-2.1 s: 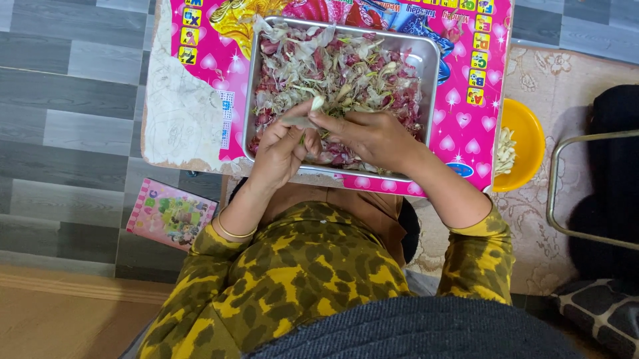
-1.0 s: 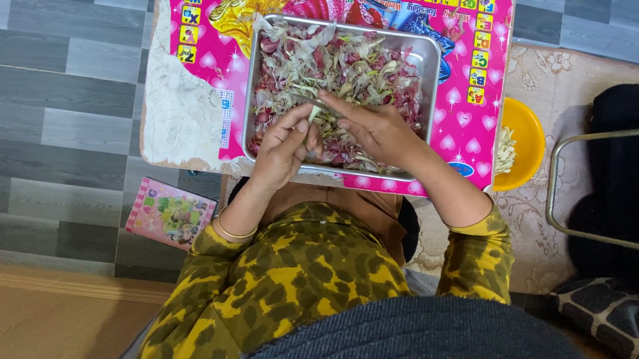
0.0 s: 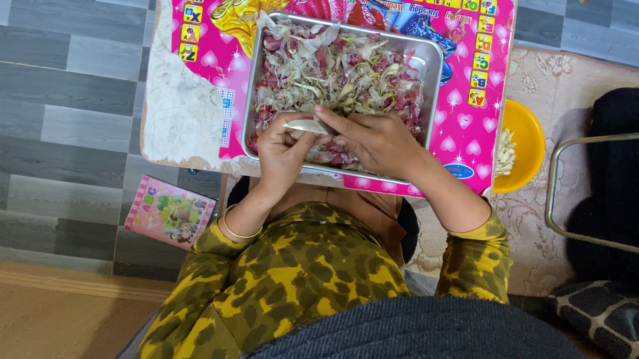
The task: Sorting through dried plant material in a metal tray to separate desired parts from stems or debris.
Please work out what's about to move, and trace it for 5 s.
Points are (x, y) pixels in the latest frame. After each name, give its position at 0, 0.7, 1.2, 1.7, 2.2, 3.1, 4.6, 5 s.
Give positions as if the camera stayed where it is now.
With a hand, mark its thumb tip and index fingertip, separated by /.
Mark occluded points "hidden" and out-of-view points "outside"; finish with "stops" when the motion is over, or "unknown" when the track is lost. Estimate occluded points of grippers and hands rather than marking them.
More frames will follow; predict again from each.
small paring knife: (324, 129) (333, 110) (321, 131) (325, 139) (335, 109) (321, 127) (329, 123) (329, 130)
left hand: (314, 130)/(311, 118) (323, 132)/(316, 123) (324, 128)/(323, 129) (321, 129)/(320, 128) (324, 129)/(322, 132) (321, 126)/(309, 131) (327, 130)/(324, 117) (319, 128)/(317, 113)
right hand: (340, 140)/(317, 113) (351, 123)/(328, 95) (344, 138)/(319, 124) (340, 143)/(319, 117) (352, 126)/(335, 99) (345, 137)/(319, 124) (349, 136)/(326, 117) (343, 140)/(321, 113)

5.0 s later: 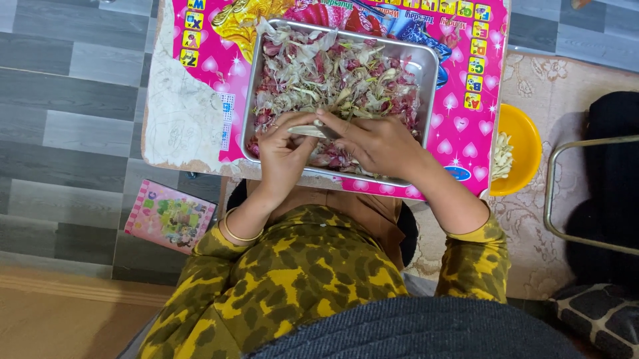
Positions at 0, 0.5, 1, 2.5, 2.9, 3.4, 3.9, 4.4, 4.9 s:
small paring knife: (326, 133) (323, 126) (324, 130) (326, 119) (333, 124) (329, 133) (328, 126) (321, 135) (336, 131)
left hand: (317, 131)/(314, 116) (325, 125)/(322, 128) (320, 128)/(318, 118) (325, 131)/(317, 117) (314, 130)/(318, 117) (323, 137)/(329, 127) (321, 135)/(328, 129) (318, 133)/(316, 127) (314, 132)/(320, 119)
right hand: (340, 142)/(318, 116) (339, 138)/(319, 118) (340, 141)/(319, 120) (346, 129)/(325, 111) (355, 131)/(334, 115) (349, 140)/(324, 126) (350, 138)/(327, 120) (339, 146)/(318, 125) (349, 139)/(326, 111)

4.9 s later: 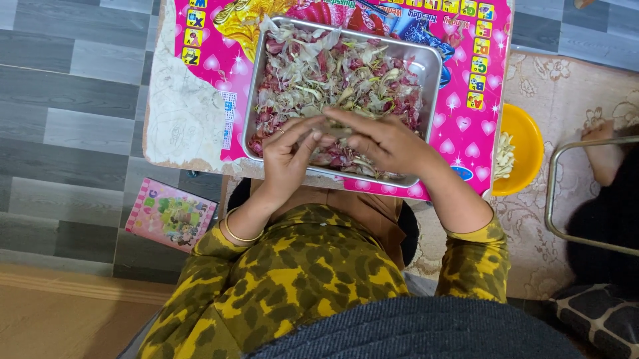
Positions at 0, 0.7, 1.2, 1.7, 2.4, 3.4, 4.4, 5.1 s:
small paring knife: (337, 131) (349, 108) (331, 135) (332, 135) (329, 138) (336, 136) (343, 122) (340, 114)
left hand: (316, 131)/(322, 119) (317, 131)/(311, 102) (324, 137)/(322, 122) (321, 135)/(321, 118) (321, 137)/(323, 122) (313, 133)/(326, 123) (317, 129)/(331, 124) (313, 121)/(325, 114)
right hand: (351, 139)/(328, 111) (363, 121)/(348, 111) (352, 141)/(329, 125) (348, 141)/(325, 121) (347, 143)/(324, 131) (355, 139)/(329, 119) (361, 126)/(334, 107) (351, 122)/(322, 98)

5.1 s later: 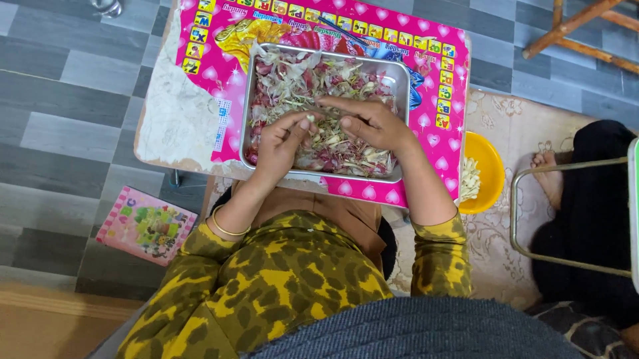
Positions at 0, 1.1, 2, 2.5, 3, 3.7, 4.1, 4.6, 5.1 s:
small paring knife: (332, 112) (336, 96) (325, 123) (329, 111) (320, 126) (332, 94) (324, 129) (325, 126) (318, 128)
left hand: (306, 119)/(317, 115) (302, 119)/(316, 121) (302, 117)/(316, 131) (306, 124)/(315, 119) (320, 132)/(321, 131) (316, 129)/(315, 119) (312, 132)/(317, 121) (308, 127)/(313, 115) (312, 130)/(314, 124)
right hand: (341, 119)/(316, 97) (347, 106)/(334, 82) (333, 132)/(312, 106) (339, 123)/(319, 96) (339, 131)/(319, 117) (352, 112)/(336, 88) (334, 135)/(314, 113) (339, 133)/(321, 106) (331, 135)/(315, 117)

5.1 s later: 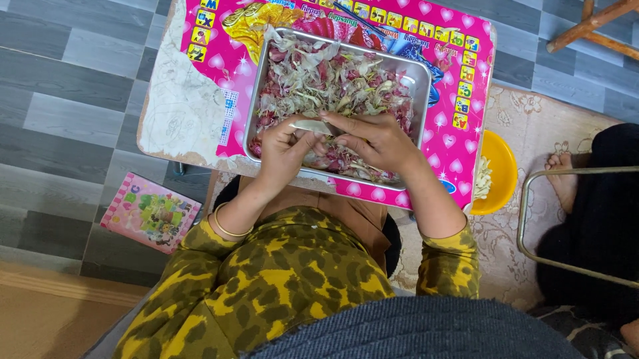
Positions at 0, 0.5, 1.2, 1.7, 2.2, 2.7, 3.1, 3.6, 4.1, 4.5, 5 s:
small paring knife: (326, 129) (333, 126) (336, 118) (325, 130) (342, 117) (321, 130) (320, 121) (317, 131) (336, 117) (320, 131) (318, 132)
left hand: (319, 130)/(322, 124) (319, 130)/(318, 118) (318, 128)/(314, 124) (317, 130)/(317, 121) (308, 124)/(320, 108) (311, 129)/(310, 121) (317, 127)/(312, 122) (313, 128)/(306, 127) stops
right hand: (339, 137)/(324, 117) (351, 134)/(332, 105) (351, 130)/(328, 107) (343, 139)/(326, 125) (350, 122)/(333, 119) (337, 142)/(319, 119) (336, 136)/(316, 115) (335, 145)/(315, 122) (349, 123)/(329, 103) (337, 143)/(316, 117) (335, 143)/(316, 123)

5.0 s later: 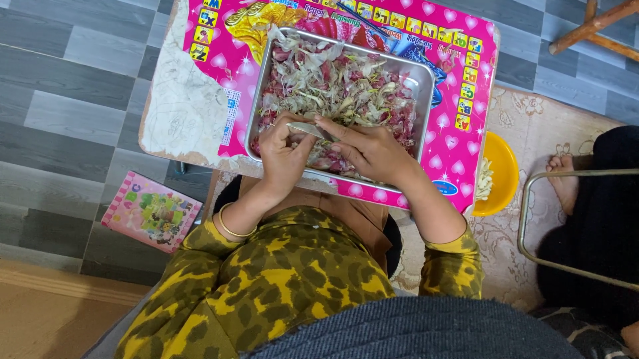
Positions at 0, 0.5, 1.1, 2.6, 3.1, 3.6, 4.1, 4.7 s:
small paring knife: (321, 133) (320, 132) (353, 108) (329, 121) (323, 131) (323, 135) (346, 121) (325, 139)
left hand: (319, 126)/(311, 129) (318, 127)/(311, 129) (316, 128)/(310, 119) (320, 127)/(319, 129) (314, 130)/(316, 123) (319, 136)/(318, 130) (318, 137)/(309, 114) (314, 138)/(314, 125)
right hand: (338, 144)/(319, 124) (336, 144)/(315, 126) (356, 114)/(351, 96) (339, 135)/(323, 113) (343, 144)/(324, 125) (337, 142)/(321, 129) (357, 127)/(340, 112) (345, 149)/(326, 130)

